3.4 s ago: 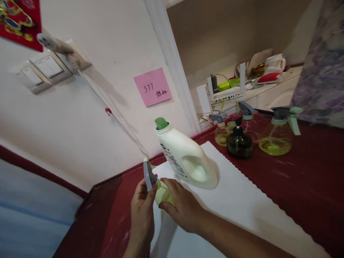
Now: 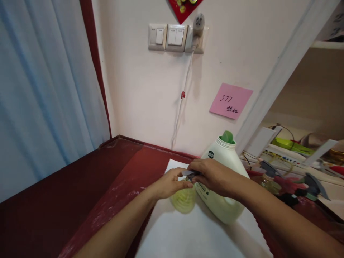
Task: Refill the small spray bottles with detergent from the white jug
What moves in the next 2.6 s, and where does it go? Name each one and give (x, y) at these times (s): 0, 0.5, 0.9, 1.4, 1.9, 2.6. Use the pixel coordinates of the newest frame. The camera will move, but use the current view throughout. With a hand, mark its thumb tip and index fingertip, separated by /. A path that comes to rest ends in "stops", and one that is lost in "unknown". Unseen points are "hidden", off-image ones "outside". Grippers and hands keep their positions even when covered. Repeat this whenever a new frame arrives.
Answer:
left hand: (196, 187)/(196, 182) (195, 183)/(193, 177) (200, 187)/(192, 175) (198, 187)/(195, 176) (194, 182)/(194, 180) (198, 187)/(196, 174)

